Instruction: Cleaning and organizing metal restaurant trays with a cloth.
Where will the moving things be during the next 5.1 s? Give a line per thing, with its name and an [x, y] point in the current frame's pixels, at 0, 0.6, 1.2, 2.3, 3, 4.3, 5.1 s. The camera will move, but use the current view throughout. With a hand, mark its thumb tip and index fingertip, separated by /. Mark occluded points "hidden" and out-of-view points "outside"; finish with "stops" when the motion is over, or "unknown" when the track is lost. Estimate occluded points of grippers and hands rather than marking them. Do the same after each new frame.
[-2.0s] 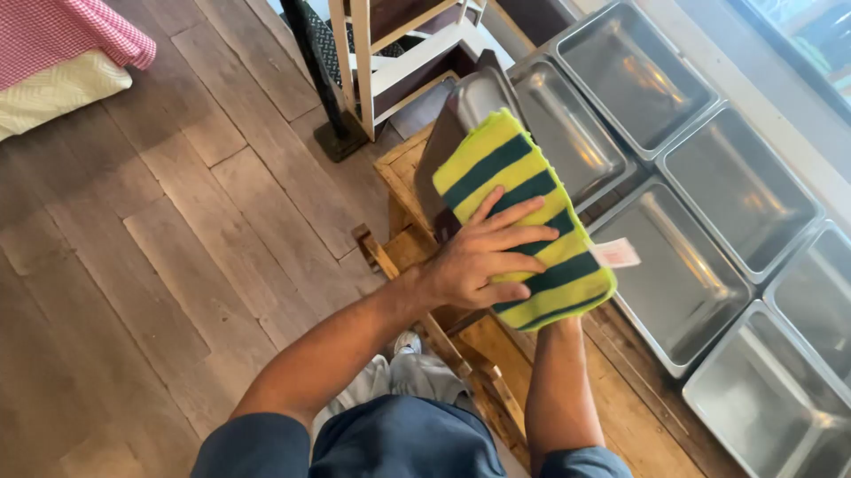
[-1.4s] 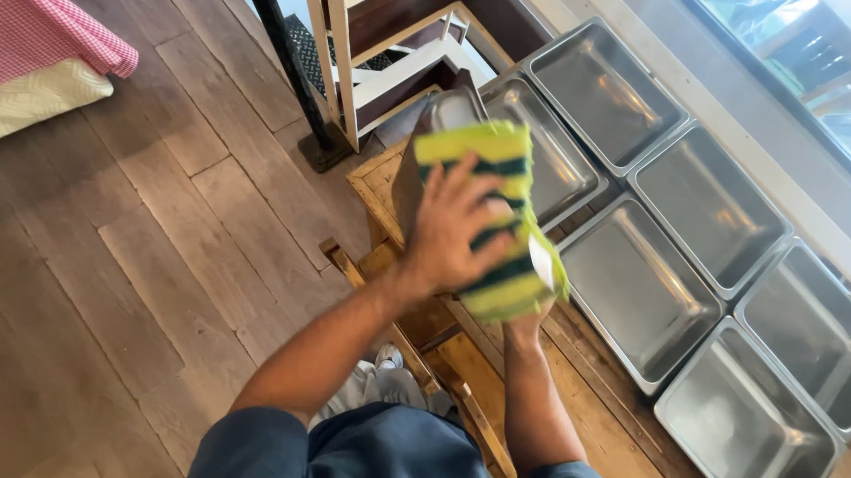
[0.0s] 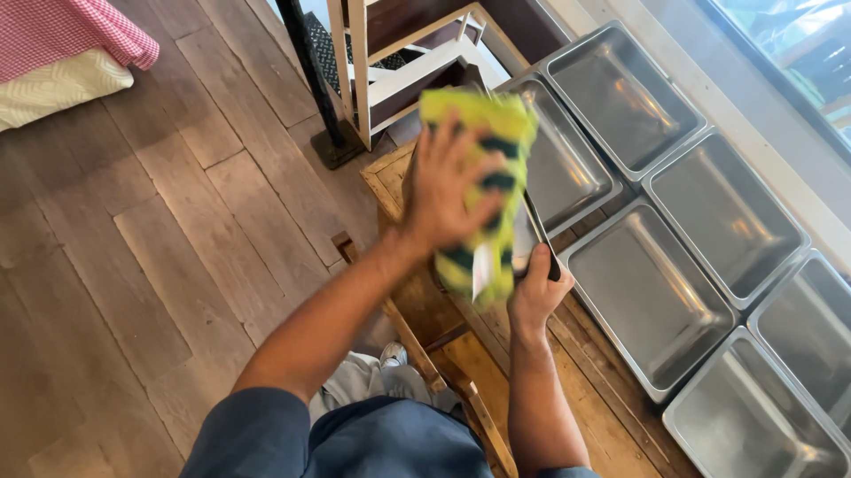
yellow-green striped cloth: [481, 193] [462, 148] [448, 174] [466, 208] [501, 210] [406, 165] [446, 155]
deep stainless steel tray: [472, 193] [493, 190] [488, 184] [484, 171] [475, 176] [474, 179] [450, 184]
left hand: [501, 191]/[498, 160] [450, 110]/[448, 79] [464, 157]/[439, 116] [481, 202]/[450, 155] [505, 231]/[508, 203] [434, 149]/[433, 123] [488, 179]/[475, 127]
right hand: [544, 239]/[522, 253] [555, 238]/[536, 261] [555, 235]/[535, 252] [553, 232]/[534, 248] [573, 270]/[522, 238] [520, 253]/[505, 268] [525, 272]/[486, 255]

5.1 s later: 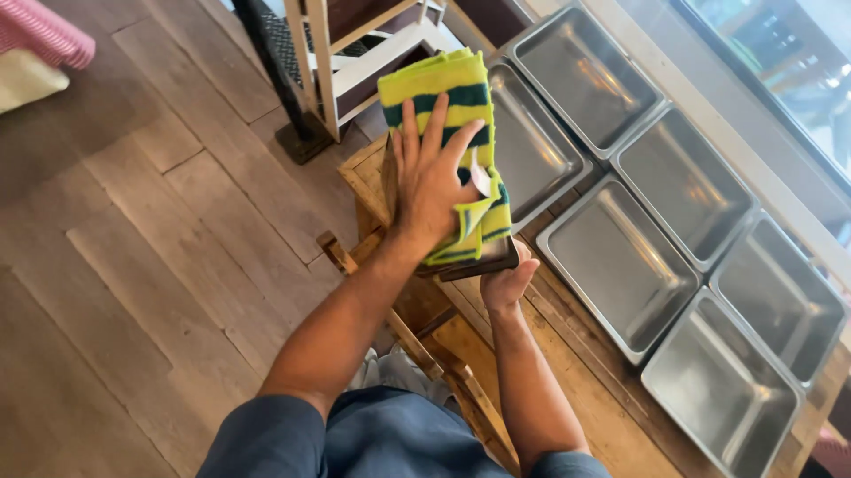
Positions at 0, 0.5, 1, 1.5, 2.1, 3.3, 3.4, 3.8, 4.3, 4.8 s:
yellow-green striped cloth: [449, 153] [466, 220] [459, 255] [399, 243] [405, 157] [353, 92] [378, 97] [437, 114] [450, 139] [426, 148]
deep stainless steel tray: [449, 179] [444, 178] [492, 181] [476, 174] [472, 166] [449, 213] [458, 224] [459, 234] [476, 230] [478, 229]
left hand: [494, 174]/[478, 122] [502, 233]/[481, 197] [488, 280]/[457, 245] [410, 268]/[410, 250] [412, 178]/[400, 153] [332, 91]/[357, 95] [357, 98]/[377, 97] [426, 128]/[433, 114] [444, 139]/[431, 116] [415, 165]/[415, 154]
right hand: [533, 262]/[490, 247] [512, 236]/[484, 242] [566, 236]/[546, 223] [562, 222]/[547, 206] [539, 224]/[527, 215] [561, 303]/[577, 280] [613, 306]/[640, 278] [474, 239]/[500, 240] [483, 212]/[513, 222] [500, 215]/[516, 232]

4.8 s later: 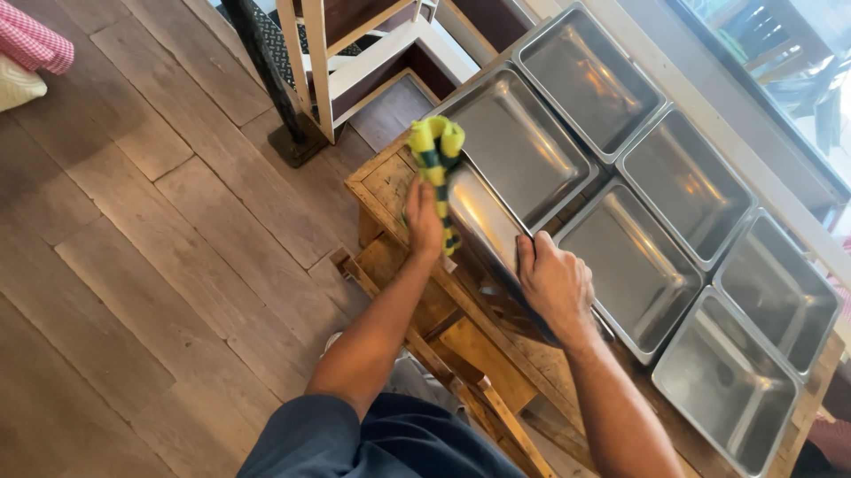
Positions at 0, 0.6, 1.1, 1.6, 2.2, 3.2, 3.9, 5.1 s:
yellow-green striped cloth: [436, 162] [410, 159] [502, 205] [488, 171] [477, 256] [499, 206] [387, 232] [262, 200]
deep stainless steel tray: [499, 250] [502, 245] [511, 238] [516, 234] [513, 216] [526, 248] [477, 264] [414, 216]
left hand: [426, 181]/[424, 167] [411, 188]/[411, 174] [501, 213]/[501, 203] [493, 167]/[484, 143] [483, 250]/[454, 222] [536, 240]/[524, 218] [393, 233]/[393, 220] [289, 212]/[289, 199]
right hand: [522, 236]/[537, 252] [510, 230]/[523, 244] [528, 244]/[519, 220] [532, 206]/[530, 210] [537, 197]/[546, 215] [546, 193]/[524, 215] [474, 267]/[490, 257] [519, 283]/[505, 262]

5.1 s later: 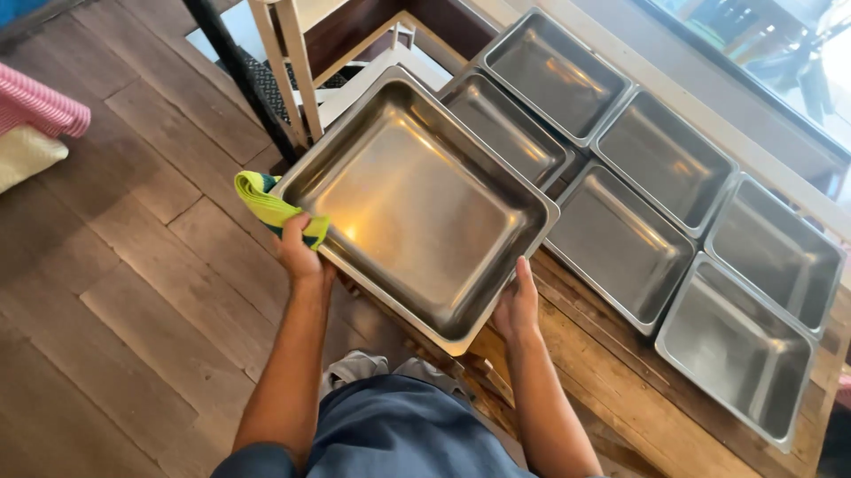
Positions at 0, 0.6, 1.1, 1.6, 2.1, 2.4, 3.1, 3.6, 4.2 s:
yellow-green striped cloth: [277, 208] [308, 198] [442, 241] [451, 211] [442, 188] [494, 245] [501, 255] [421, 207] [433, 262]
deep stainless steel tray: [415, 210] [506, 204] [513, 191] [540, 189] [533, 180] [522, 178] [527, 157] [571, 155] [460, 140]
left hand: [302, 216]/[301, 206] [296, 184]/[301, 181] [475, 298]/[460, 259] [493, 249]/[468, 224] [477, 213]/[451, 202] [508, 268]/[488, 259] [522, 293]/[520, 271] [427, 263]/[444, 236] [452, 292]/[464, 270]
right hand: [521, 262]/[507, 248] [554, 288]/[543, 273] [557, 280]/[553, 265] [575, 281]/[578, 257] [575, 268]/[573, 248] [580, 264]/[577, 246] [565, 245]/[565, 227] [656, 220]/[606, 200] [495, 240]/[493, 210]

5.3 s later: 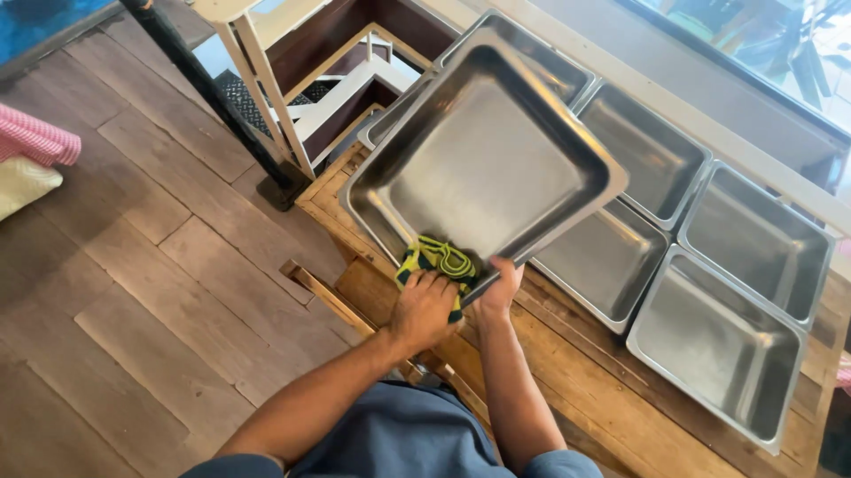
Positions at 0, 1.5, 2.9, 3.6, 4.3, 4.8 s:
yellow-green striped cloth: [436, 270] [363, 269] [383, 233] [376, 253] [422, 292] [430, 219]
deep stainless steel tray: [479, 170] [404, 181] [465, 110] [448, 176] [426, 185] [378, 202]
left hand: [460, 328]/[455, 286] [375, 292]/[375, 274] [401, 274]/[413, 253] [376, 293]/[401, 274] [431, 319]/[452, 300] [455, 236]/[457, 182]
right hand: [496, 260]/[507, 248] [477, 268]/[473, 246] [492, 242]/[486, 212] [490, 250]/[485, 232] [485, 241]/[473, 230] [453, 250]/[436, 234]

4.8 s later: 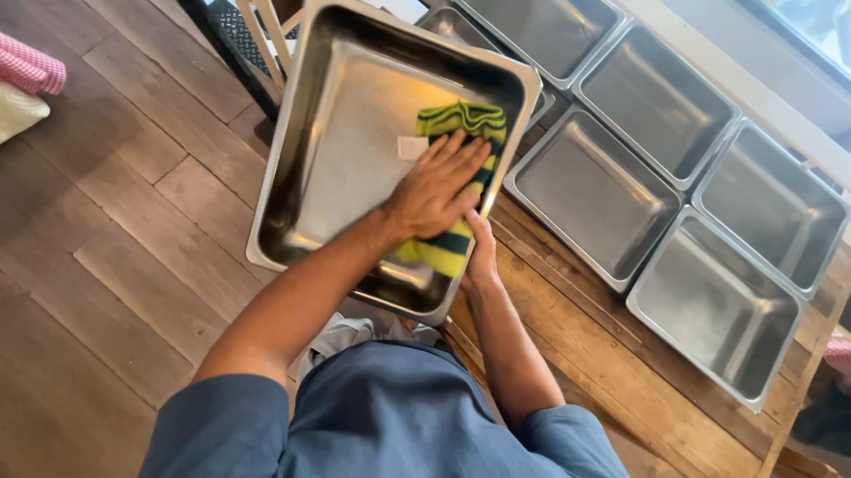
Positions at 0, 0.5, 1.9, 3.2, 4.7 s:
yellow-green striped cloth: [452, 179] [389, 147] [325, 224] [261, 162] [465, 179]
deep stainless steel tray: [395, 159] [409, 178] [399, 161] [404, 163] [495, 141]
left hand: [477, 199]/[483, 142] [419, 137]/[395, 92] [356, 294]/[366, 241] [248, 130]/[260, 107] [481, 234]/[486, 211]
right hand: [470, 214]/[453, 197] [465, 234]/[458, 207] [464, 206]/[454, 197] [539, 181]/[511, 182] [580, 226]/[550, 208]

